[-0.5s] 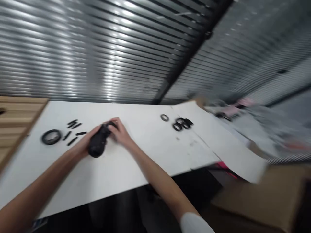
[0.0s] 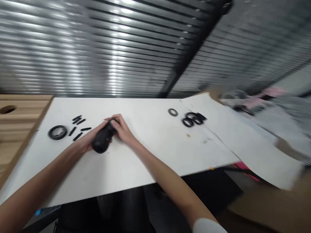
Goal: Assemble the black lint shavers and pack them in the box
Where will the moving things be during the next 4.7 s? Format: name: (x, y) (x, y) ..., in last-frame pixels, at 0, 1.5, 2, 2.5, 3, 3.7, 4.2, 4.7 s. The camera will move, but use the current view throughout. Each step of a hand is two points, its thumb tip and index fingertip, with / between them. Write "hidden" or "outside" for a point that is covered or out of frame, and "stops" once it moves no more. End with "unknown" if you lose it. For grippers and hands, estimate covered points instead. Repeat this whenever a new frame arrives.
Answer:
black lint shaver: (104, 137) (111, 141) (111, 141) (110, 142) (113, 144) (114, 144) (113, 145) (109, 145)
black retaining ring: (113, 124) (122, 130) (123, 131) (122, 133) (122, 134) (123, 134) (122, 134) (120, 134)
left hand: (108, 120)/(113, 129) (109, 119)/(120, 122) (104, 115)/(119, 127) (107, 119)/(118, 131) (113, 123)/(116, 127) stops
right hand: (110, 120)/(111, 120) (113, 119)/(105, 122) (117, 123)/(106, 124) (112, 122)/(109, 130) (116, 125)/(113, 131) (116, 125)/(108, 125) (115, 126)/(105, 125) (116, 127)/(112, 125)

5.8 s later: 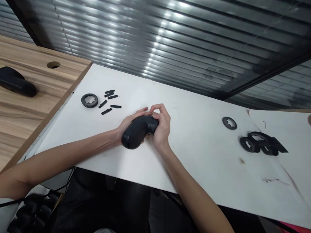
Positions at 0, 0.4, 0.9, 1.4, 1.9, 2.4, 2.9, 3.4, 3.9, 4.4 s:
black lint shaver: (138, 130) (135, 131) (137, 117) (135, 116) stops
black retaining ring: (155, 125) (151, 124) (152, 108) (152, 109) (153, 109) (152, 109) stops
left hand: (147, 111)/(149, 109) (145, 109)/(147, 122) (149, 106)/(144, 98) (148, 105)/(147, 101) (148, 104)/(148, 102) (145, 100)/(147, 103) (137, 95)/(144, 102) stops
right hand: (153, 115)/(153, 113) (150, 117)/(145, 116) (151, 104)/(148, 107) (148, 112)/(145, 104) (147, 117)/(151, 101) (147, 116)/(151, 101) (147, 111)/(147, 103) (149, 109)/(147, 106) (145, 114)/(148, 103) (146, 113)/(147, 101)

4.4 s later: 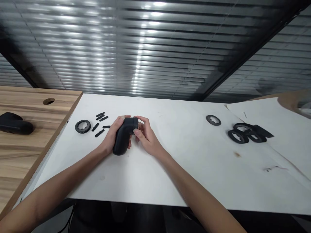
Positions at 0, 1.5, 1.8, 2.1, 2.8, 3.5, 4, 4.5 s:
black lint shaver: (123, 135) (140, 135) (136, 125) (148, 142) (131, 121) (131, 125) stops
black retaining ring: (136, 124) (135, 118) (131, 122) (154, 155) (120, 120) stops
dark translucent lint container: hidden hidden hidden (151, 131) (171, 126) (164, 126) (161, 126) (160, 127)
left hand: (123, 115)/(131, 117) (136, 126)/(136, 127) (139, 135)/(132, 120) (143, 148)/(145, 143) (137, 130)/(128, 117) (137, 128)/(134, 125) (135, 126)/(131, 118) (137, 129)/(133, 126)
right hand: (133, 128)/(133, 118) (142, 122)/(137, 113) (149, 113)/(138, 116) (155, 113)/(145, 124) (177, 105)/(169, 119) (162, 116)/(164, 121) (159, 117)/(161, 121) (157, 117)/(160, 121)

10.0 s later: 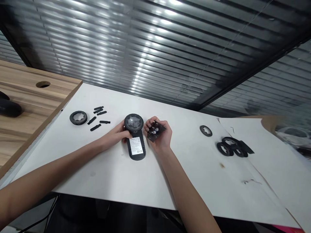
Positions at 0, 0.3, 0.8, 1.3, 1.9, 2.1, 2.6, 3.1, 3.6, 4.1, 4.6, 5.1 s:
black lint shaver: (135, 136) (135, 136) (135, 135) (132, 119) (133, 120) (135, 121) (133, 122) (129, 129) (134, 132) (139, 136) stops
black retaining ring: (134, 122) (134, 122) (133, 121) (126, 111) (129, 114) (129, 114) (129, 114) (122, 136) (127, 148) hidden hidden hidden
dark translucent lint container: (156, 130) (156, 130) (154, 129) (150, 118) (141, 124) (142, 126) (140, 128) (138, 131) hidden hidden hidden hidden
left hand: (133, 136)/(134, 128) (132, 136)/(134, 127) (133, 134)/(134, 127) (134, 120)/(128, 115) (127, 118)/(128, 112) (126, 112)/(130, 114) (132, 122)/(131, 114) (125, 112)/(129, 114) (140, 145)/(139, 116) (145, 150)/(144, 121) (144, 154)/(146, 123) (143, 156)/(147, 124)
right hand: (156, 121)/(155, 124) (155, 121)/(155, 124) (153, 120)/(153, 123) (151, 117)/(149, 113) (135, 125)/(138, 120) (134, 126)/(135, 118) (133, 126)/(134, 121) (144, 117)/(140, 119) (142, 119)/(138, 118) (141, 120)/(148, 129) (146, 121)/(147, 123) (146, 122)/(147, 123)

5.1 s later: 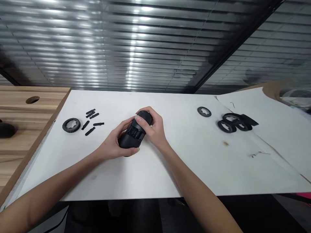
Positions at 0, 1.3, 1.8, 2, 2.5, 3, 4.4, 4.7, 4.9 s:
black lint shaver: (134, 133) (129, 132) (127, 125) (129, 117) (128, 121) (130, 122) (130, 121) (128, 122) (128, 123)
black retaining ring: hidden (124, 150) (111, 129) (115, 114) (123, 121) (123, 125) (122, 124) (121, 125) (120, 126)
dark translucent lint container: hidden hidden hidden (136, 110) (139, 119) (141, 118) (143, 117) (138, 118) (138, 118)
left hand: (139, 150)/(138, 119) (137, 144)/(132, 117) (117, 114)/(124, 112) (120, 114)/(125, 117) (127, 133)/(124, 115) (128, 139)/(126, 117) (128, 138)/(127, 110) (129, 140)/(126, 109) (128, 134)/(125, 109)
right hand: (135, 116)/(138, 117) (125, 126)/(126, 115) (134, 115)/(135, 108) (141, 112)/(143, 105) (130, 113)/(135, 116) (133, 113)/(138, 117) (136, 111)/(138, 113) (138, 112)/(138, 106) (133, 115)/(136, 107)

